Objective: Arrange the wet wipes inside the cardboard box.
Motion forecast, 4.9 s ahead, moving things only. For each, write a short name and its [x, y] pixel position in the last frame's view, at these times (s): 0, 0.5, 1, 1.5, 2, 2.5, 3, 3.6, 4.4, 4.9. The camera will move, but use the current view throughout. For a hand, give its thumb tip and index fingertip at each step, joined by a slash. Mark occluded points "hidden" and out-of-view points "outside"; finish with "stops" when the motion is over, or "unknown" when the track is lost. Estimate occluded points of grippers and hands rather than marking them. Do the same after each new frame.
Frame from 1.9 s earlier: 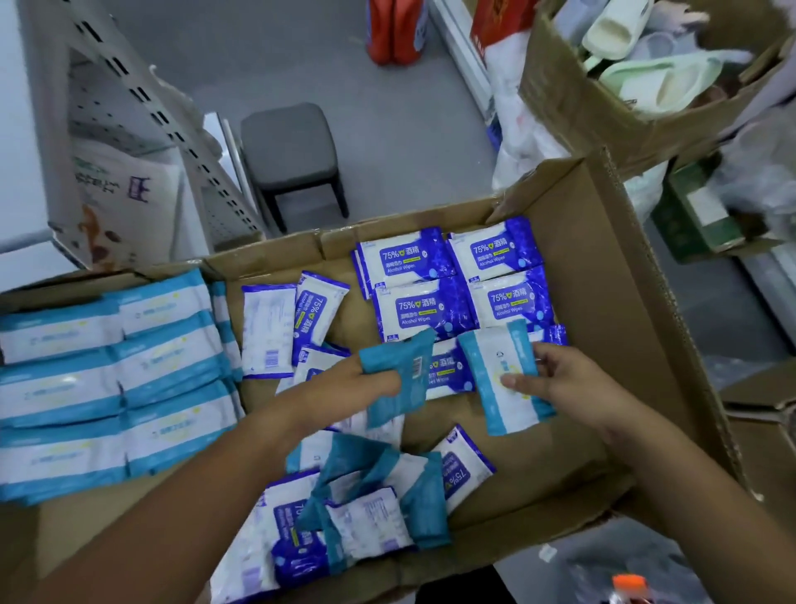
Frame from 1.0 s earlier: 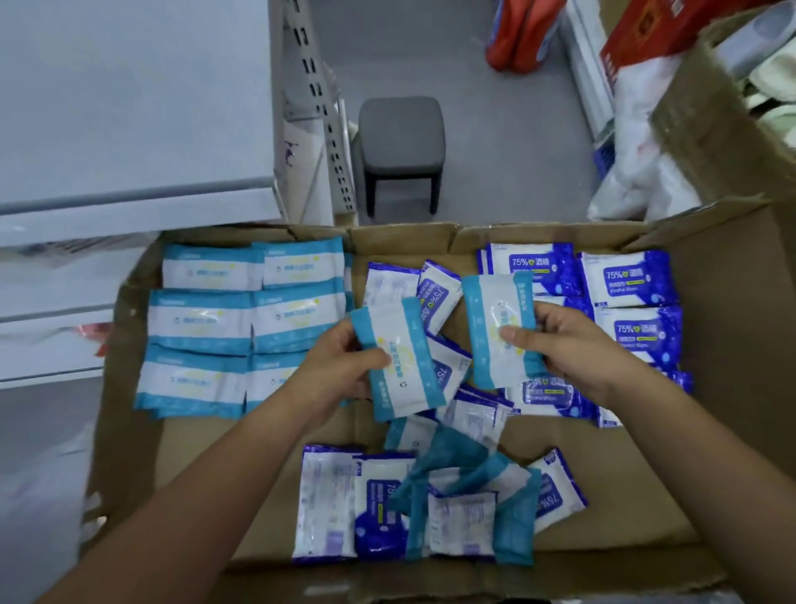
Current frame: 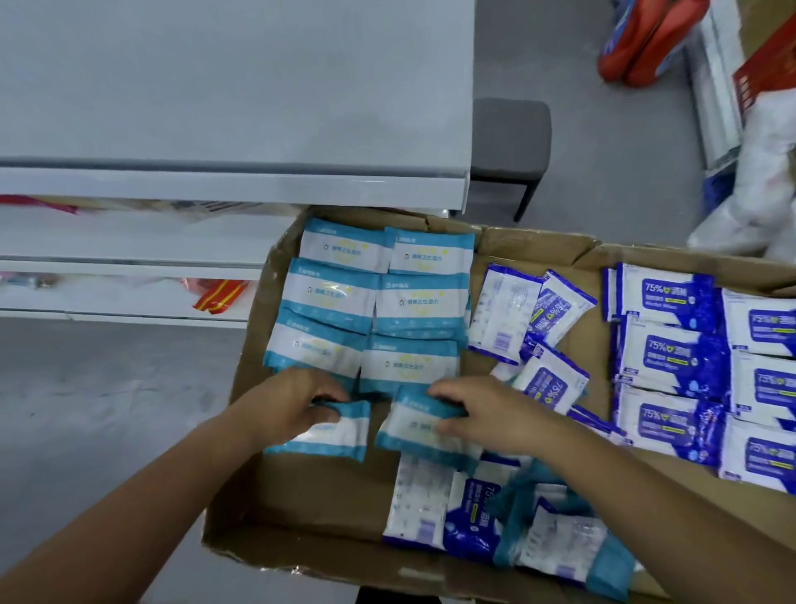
teal wet wipe pack: [425, 428] [381, 424] [406, 419] stops
teal wet wipe pack: [323, 431] [325, 424] [308, 415] stops
blue alcohol wipe pack: [547, 384] [547, 384] [538, 393] [535, 386] [614, 382] [688, 385] outside [791, 450] [777, 452] [777, 452]
blue alcohol wipe pack: [419, 501] [419, 501] [428, 503] [407, 535] [499, 519] [582, 427] [635, 406] [687, 407] [685, 425] [685, 425]
blue alcohol wipe pack: [563, 543] [563, 543] [563, 543] [563, 543] [563, 543] [563, 543] [563, 543] [563, 543] [563, 543] [557, 523]
teal wet wipe pack: [609, 563] [609, 563] [609, 563] [609, 563] [609, 563] [609, 563] [609, 563] [609, 563] [609, 563] [627, 536]
left hand: [338, 417]/[353, 403] [313, 426]/[330, 397] [385, 508]/[448, 499] [369, 548]/[417, 517] [524, 508]/[514, 490] [602, 412]/[599, 416] [653, 383]/[674, 360] [677, 389]/[669, 377] [669, 463]/[640, 459] [576, 510]/[577, 485]
right hand: [432, 425]/[420, 402] [412, 440]/[412, 404] [563, 383]/[554, 351] [532, 401]/[563, 413] [626, 386]/[626, 378] [713, 389]/[697, 375] outside outside [699, 517]/[701, 497] [641, 522]/[646, 518]

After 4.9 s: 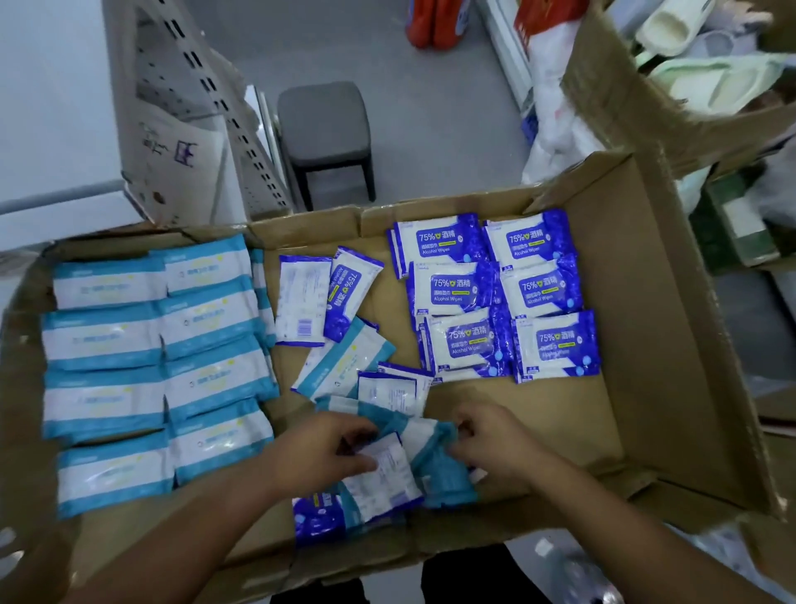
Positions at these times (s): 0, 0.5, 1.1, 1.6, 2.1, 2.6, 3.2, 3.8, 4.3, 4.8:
blue alcohol wipe pack: [381, 477] [356, 426] [406, 489] stops
teal wet wipe pack: [442, 463] [426, 323] [437, 321] [435, 307] [424, 310] [336, 355] [206, 442] [201, 438] stops
teal wet wipe pack: [374, 444] [374, 444] [384, 459] [356, 402] [338, 446] [276, 431] [100, 479] [101, 470] stops
teal wet wipe pack: hidden hidden hidden hidden hidden [343, 441] [343, 441] [343, 441] [377, 426] [438, 399]
left hand: [379, 461]/[384, 437] [328, 417]/[337, 401] [389, 455]/[382, 431] [342, 395]/[331, 369] [340, 440]/[335, 414] [251, 440]/[250, 420] [98, 493]/[87, 502] [201, 434]/[199, 428] [345, 424]/[318, 398] [331, 422]/[309, 414]
right hand: [452, 447]/[455, 441] [437, 303]/[434, 293] [461, 317]/[442, 313] [445, 314]/[462, 283] [425, 307]/[424, 291] [348, 345]/[356, 326] [214, 449]/[242, 430] [327, 392]/[327, 395] [387, 437]/[397, 405] [443, 412]/[456, 408]

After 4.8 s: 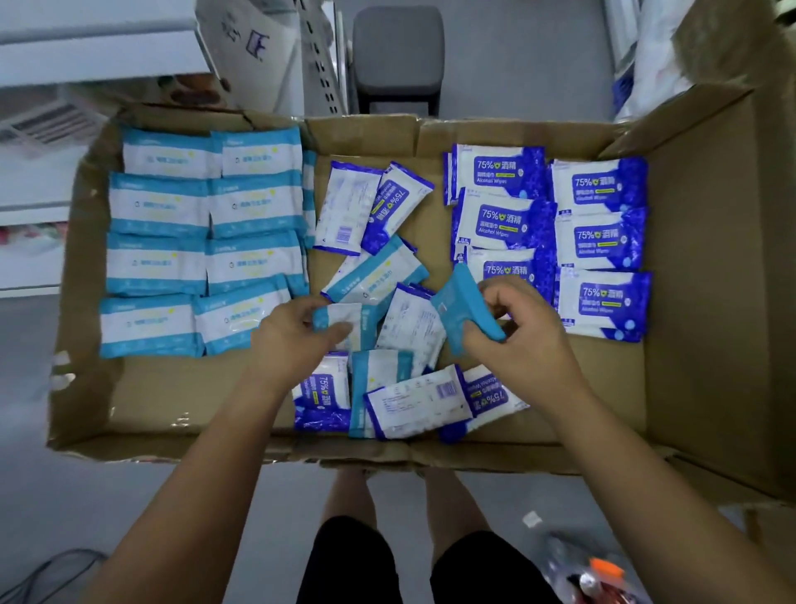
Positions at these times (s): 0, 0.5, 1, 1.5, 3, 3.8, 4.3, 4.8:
teal wet wipe pack: [466, 309] [402, 341] [394, 342] [266, 196] [253, 146] stops
teal wet wipe pack: [345, 324] [307, 326] [300, 331] [142, 218] [158, 146] stops
teal wet wipe pack: [377, 275] [377, 275] [377, 275] [377, 275] [369, 273] [309, 273] [285, 278] [216, 293]
teal wet wipe pack: [379, 376] [379, 376] [379, 376] [379, 376] [379, 376] [357, 384] [393, 300] [360, 267]
left hand: [354, 323]/[335, 314] [305, 329]/[295, 300] [299, 317]/[298, 316] [141, 204]/[144, 181] [364, 270]/[357, 257] [303, 272]/[294, 254] [278, 271]/[287, 248] [207, 280]/[216, 272]
right hand: [468, 328]/[483, 324] [420, 342]/[429, 305] [396, 337]/[397, 326] [271, 189]/[265, 164] [441, 315]/[419, 286] [385, 373]/[369, 356] [411, 296]/[410, 274] [371, 278]/[375, 256]

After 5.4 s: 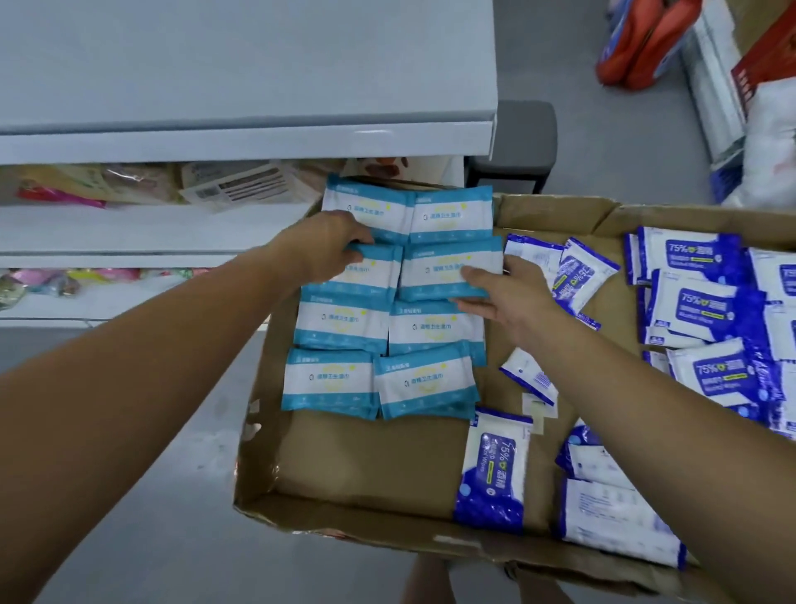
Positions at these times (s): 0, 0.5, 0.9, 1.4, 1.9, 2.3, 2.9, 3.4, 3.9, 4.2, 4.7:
blue alcohol wipe pack: [494, 469] [494, 469] [495, 467] [515, 478] [524, 455] [477, 482] [585, 403] [689, 265] [725, 244] [699, 249] [699, 249]
blue alcohol wipe pack: [532, 370] [532, 370] [546, 353] [564, 374] [706, 415] [678, 432] outside outside outside outside outside
blue alcohol wipe pack: [708, 511] [708, 511] [708, 511] [708, 511] [708, 511] [708, 511] [708, 511] [708, 511] [708, 511] [708, 511] [691, 504]
blue alcohol wipe pack: [597, 465] [597, 465] [597, 465] [597, 465] [597, 465] [597, 465] [597, 465] [597, 465] [597, 465] [597, 465] [651, 498]
left hand: [358, 252]/[368, 237] [494, 424]/[505, 410] [518, 490]/[466, 473] [514, 482]/[492, 446] [485, 509]/[525, 513] [476, 453]/[509, 442] [610, 400]/[593, 392] [727, 252]/[714, 238] [719, 252]/[755, 221] [665, 426]/[654, 409] [629, 496]/[617, 480]
right hand: [463, 270]/[469, 261] [571, 311]/[583, 330] [551, 347]/[578, 370] [577, 369]/[601, 373] [705, 427]/[704, 420] [716, 418]/[693, 419] outside outside outside [774, 458]/[784, 456] [720, 518]/[743, 521]

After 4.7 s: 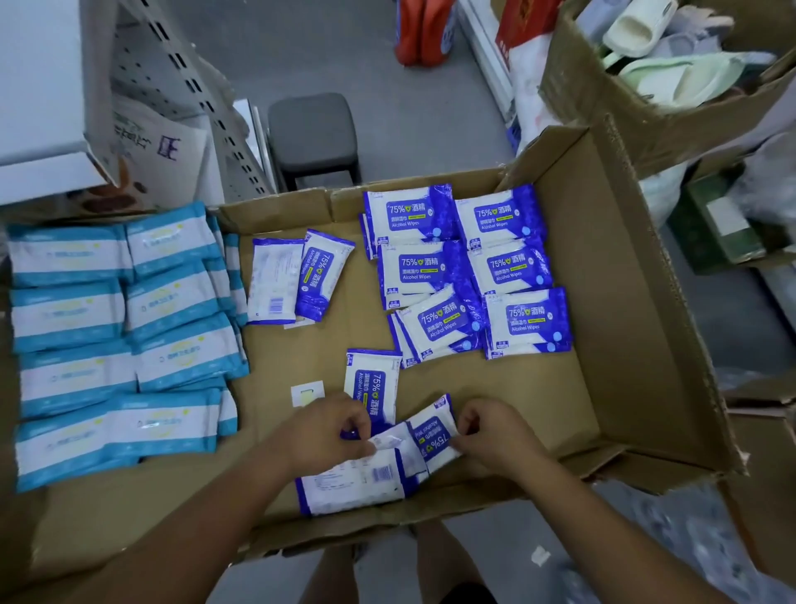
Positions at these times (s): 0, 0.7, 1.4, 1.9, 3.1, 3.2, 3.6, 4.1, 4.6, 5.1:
blue alcohol wipe pack: [352, 482] [368, 508] [354, 506] [354, 506] [399, 422] [409, 405] [459, 392] [441, 367] [518, 325] [519, 301]
blue alcohol wipe pack: [432, 437] [422, 414] [478, 330] [503, 261] stops
blue alcohol wipe pack: [393, 446] [377, 404] [360, 358] [410, 262] [422, 266] stops
blue alcohol wipe pack: [371, 387] [371, 387] [371, 387] [371, 387] [332, 408] [332, 410] [337, 423] [347, 437] [389, 356] [441, 322]
left hand: [374, 451]/[362, 440] [369, 491]/[355, 496] [338, 361]/[333, 346] [400, 254]/[390, 237] [308, 406]/[354, 383] [302, 408]/[351, 384] [324, 414]/[351, 375] [341, 425]/[335, 394] [366, 356]/[367, 346] [412, 309]/[383, 278]
right hand: [454, 440]/[464, 437] [431, 404]/[432, 384] [478, 323]/[466, 305] [502, 246]/[490, 230] [420, 419]/[418, 393] [428, 401]/[425, 372] [469, 381]/[466, 364] [453, 361]/[450, 327] [515, 323]/[500, 310] [491, 283]/[482, 259]

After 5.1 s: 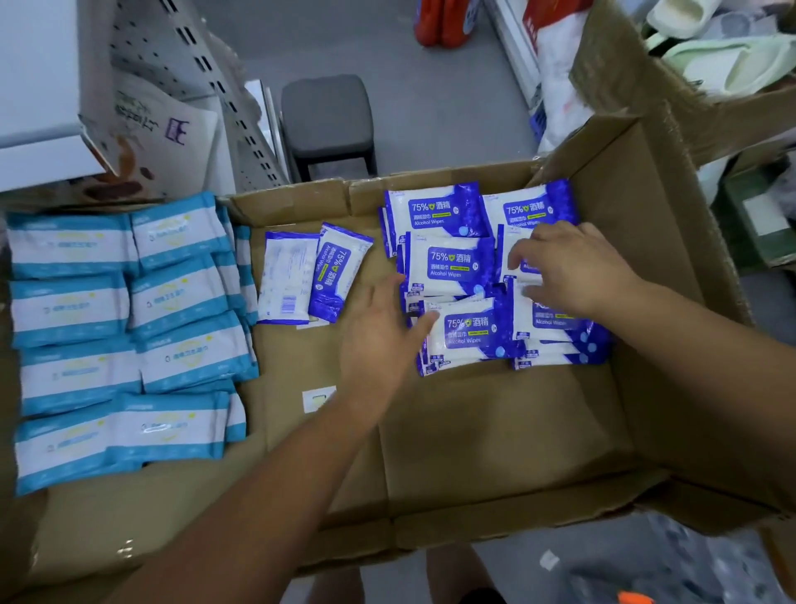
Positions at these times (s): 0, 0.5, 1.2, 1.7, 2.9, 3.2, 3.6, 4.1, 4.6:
teal wet wipe pack: [168, 427] [168, 427] [168, 427] [168, 427] [168, 427] [168, 427] [168, 427] [168, 427] [62, 464]
teal wet wipe pack: [65, 448] [65, 448] [65, 448] [65, 448] [65, 448] [65, 448] [65, 448] [65, 448] [95, 438]
blue alcohol wipe pack: [287, 278] [298, 283] [331, 299] [335, 329] [383, 362] [482, 430] [496, 393] [465, 410] [465, 410]
blue alcohol wipe pack: [338, 271] [339, 257] [400, 262] [500, 274] [565, 401] [560, 409] [557, 379] [588, 372] [588, 372]
left hand: [435, 315]/[404, 279] [328, 270]/[288, 232] [298, 264]/[298, 276] [330, 296]/[287, 253] [367, 362]/[366, 341] [467, 425]/[476, 409] [476, 396]/[478, 366] [275, 437]/[283, 413] [74, 445]/[55, 400]
right hand: [522, 288]/[512, 262] [319, 274]/[349, 265] [409, 262]/[419, 234] [515, 278]/[522, 256] [581, 393]/[564, 380] [573, 393]/[560, 384] [583, 377]/[583, 347] [366, 382]/[362, 384] [177, 428]/[196, 384]

